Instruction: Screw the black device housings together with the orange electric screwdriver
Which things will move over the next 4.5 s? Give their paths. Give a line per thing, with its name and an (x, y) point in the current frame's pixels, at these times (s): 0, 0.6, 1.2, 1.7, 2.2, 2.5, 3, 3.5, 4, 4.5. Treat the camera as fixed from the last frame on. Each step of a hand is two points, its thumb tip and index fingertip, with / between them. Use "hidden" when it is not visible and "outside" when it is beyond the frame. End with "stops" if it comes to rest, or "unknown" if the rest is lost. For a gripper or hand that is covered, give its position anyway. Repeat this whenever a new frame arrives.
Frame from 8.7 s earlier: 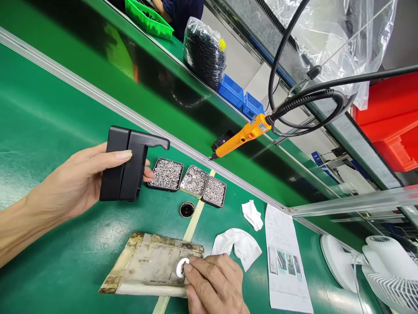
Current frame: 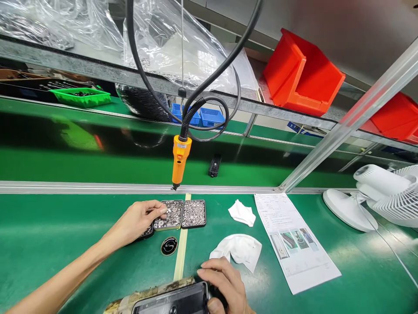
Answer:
black device housing: (172, 304) (169, 312) (167, 313) (168, 302) stops
orange electric screwdriver: (180, 160) (180, 160) (180, 160) (180, 160) (180, 160) (180, 160) (185, 172) (183, 186) (176, 195) (175, 196)
small metal washer: (163, 215) (164, 249) (165, 308) (172, 308) stops
left hand: (168, 206)/(165, 215) (155, 307)/outside outside/(167, 311) (128, 313)/(155, 286) (140, 222)/(140, 226) (143, 221)/(143, 224) (139, 229)/(138, 235) (147, 244)/(144, 247) (144, 242)/(142, 244) (144, 242)/(140, 245)
right hand: (210, 308)/(201, 271) (213, 294)/(200, 269) (214, 284)/(201, 266) (216, 278)/(203, 264) (220, 262)/(207, 256) (196, 197)/(197, 185) (171, 172)/(176, 163) (171, 172)/(167, 177) (165, 180)/(159, 186) (167, 181)/(158, 187)

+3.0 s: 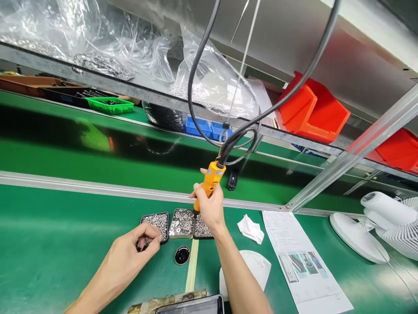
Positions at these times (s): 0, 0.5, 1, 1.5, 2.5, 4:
black device housing: (191, 308) (191, 308) (191, 308) (191, 308) (191, 308) outside
orange electric screwdriver: (209, 185) (221, 200) (218, 207) (217, 208) (211, 209) (195, 219)
left hand: (160, 236)/(156, 242) (171, 251)/(166, 254) (170, 249)/(165, 251) (169, 249)/(163, 251) (167, 254)/(169, 246) outside/(178, 303)
right hand: (197, 184)/(200, 176) (211, 187)/(205, 191) (207, 194)/(201, 198) (209, 195)/(202, 199) (199, 196)/(195, 202) (179, 213)/(186, 216)

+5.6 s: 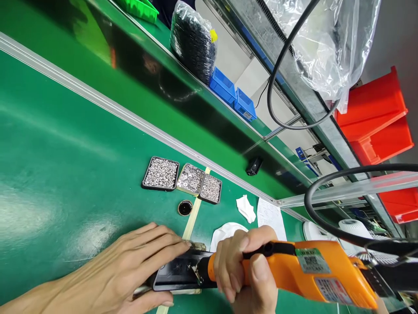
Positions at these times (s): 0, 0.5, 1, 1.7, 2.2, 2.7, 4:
black device housing: (183, 271) (184, 271) (185, 269) (206, 276) (181, 206) (184, 223) (184, 230)
orange electric screwdriver: (284, 270) hidden hidden (265, 134) stops
large white wiping cloth: (227, 235) (227, 235) (227, 235) (226, 238) (243, 228) (192, 224) (204, 253)
small silver screw: hidden hidden (188, 266) (202, 274) (185, 199) hidden hidden
left hand: (163, 290)/(189, 245) (167, 284)/(190, 244) (168, 287)/(190, 251) (201, 289)/(223, 257) (191, 194)/(191, 194) (188, 215)/(188, 205) (190, 214)/(187, 211)

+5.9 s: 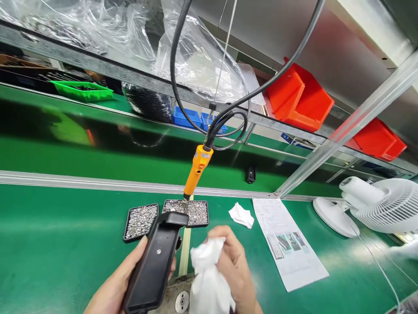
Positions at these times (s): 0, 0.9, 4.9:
large white wiping cloth: (209, 279) (161, 269) (167, 265)
right hand: (214, 248)/(209, 239) (163, 282)/(150, 267) (171, 270)/(158, 267)

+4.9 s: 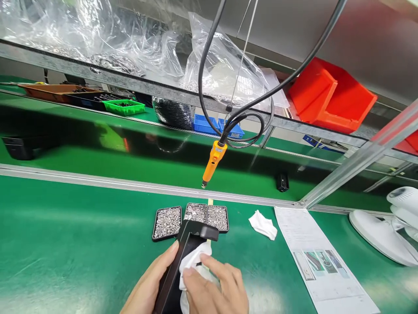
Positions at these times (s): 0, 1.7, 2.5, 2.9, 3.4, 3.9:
black device housing: (183, 264) (180, 263) (191, 271) (180, 267) (164, 261) (161, 261)
large white wiping cloth: (195, 271) (186, 294) (234, 285) (228, 285) (225, 276) (230, 260)
small silver screw: hidden (183, 256) hidden hidden (170, 251) (168, 251)
left hand: (184, 247)/(190, 243) (178, 249)/(186, 246) (175, 241)/(196, 237) unknown
right hand: (199, 277)/(186, 272) (200, 288)/(185, 279) (238, 241)/(224, 262) (233, 240)/(225, 272) (232, 243)/(225, 248) (233, 243)/(229, 239)

